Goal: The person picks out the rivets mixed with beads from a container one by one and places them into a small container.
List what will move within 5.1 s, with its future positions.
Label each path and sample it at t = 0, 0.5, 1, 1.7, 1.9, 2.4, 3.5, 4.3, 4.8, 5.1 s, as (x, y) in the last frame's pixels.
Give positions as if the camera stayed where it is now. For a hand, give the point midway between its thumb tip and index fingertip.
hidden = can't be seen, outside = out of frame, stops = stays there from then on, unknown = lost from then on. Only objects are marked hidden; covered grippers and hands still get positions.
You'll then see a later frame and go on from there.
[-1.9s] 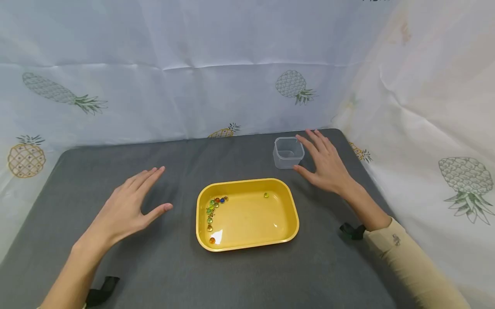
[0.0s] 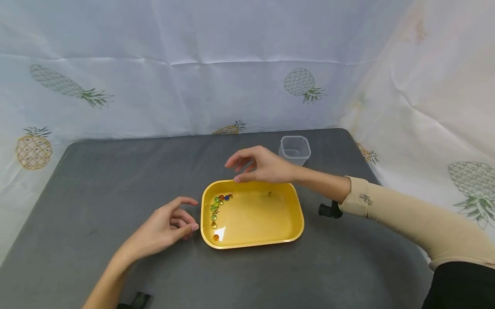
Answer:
right hand: (230, 176) (214, 197) (208, 208) (210, 214) (211, 214) (213, 216) (213, 218) (212, 219) (211, 217) (213, 215)

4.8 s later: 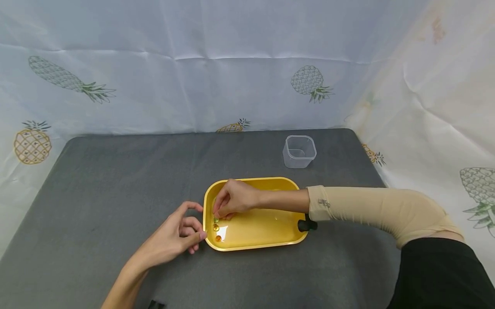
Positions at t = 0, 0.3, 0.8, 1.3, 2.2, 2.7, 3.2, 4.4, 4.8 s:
small metal rivet: hidden hidden hidden (226, 190) (238, 171) (251, 159) (260, 150) (288, 135) (293, 135)
right hand: (214, 218) (216, 216) (221, 204) (227, 191) (241, 172) (254, 159) (263, 149) (292, 135) (297, 136)

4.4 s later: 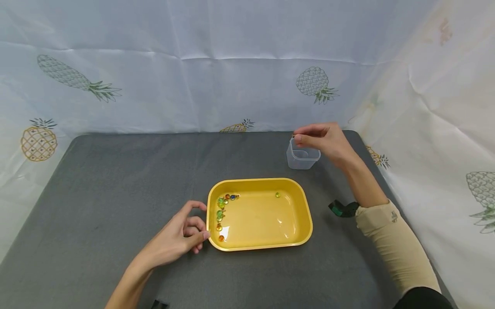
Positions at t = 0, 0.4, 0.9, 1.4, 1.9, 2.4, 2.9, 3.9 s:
right hand: (297, 136) (301, 137) (301, 139) (300, 142) (301, 143) (301, 144) (300, 144) (290, 145)

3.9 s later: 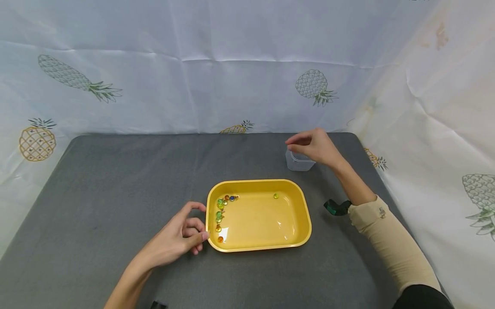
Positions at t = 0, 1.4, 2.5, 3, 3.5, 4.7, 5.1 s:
right hand: (289, 146) (244, 170) (221, 193) (214, 210) (214, 220) (218, 228) (219, 228)

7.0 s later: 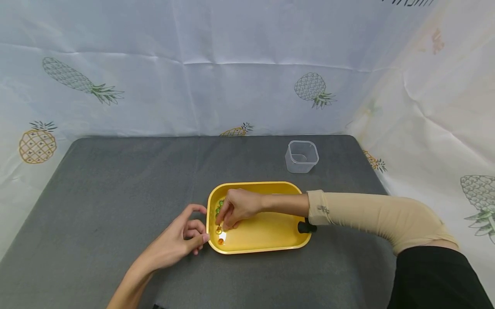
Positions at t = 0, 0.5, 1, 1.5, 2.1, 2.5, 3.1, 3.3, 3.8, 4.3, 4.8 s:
small metal rivet: hidden hidden hidden hidden hidden hidden hidden hidden hidden (246, 178) (269, 152)
right hand: (220, 230) (219, 232) (221, 234) (219, 236) (218, 233) (217, 230) (218, 217) (220, 212) (230, 201) (248, 180) (274, 157)

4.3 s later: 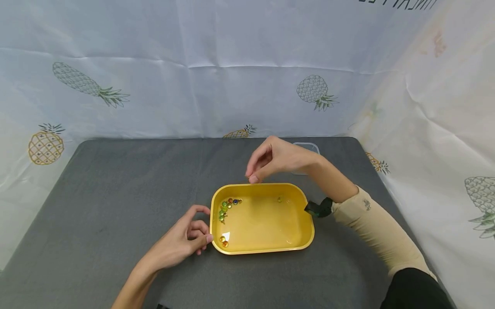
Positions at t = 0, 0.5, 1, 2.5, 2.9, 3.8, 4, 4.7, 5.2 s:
small metal rivet: (248, 179) (272, 153) (291, 143) (300, 148) (299, 150) hidden hidden hidden hidden
right hand: (251, 181) (277, 158) (297, 146) (304, 147) (304, 148) (297, 149) (295, 148) (273, 152) (251, 166)

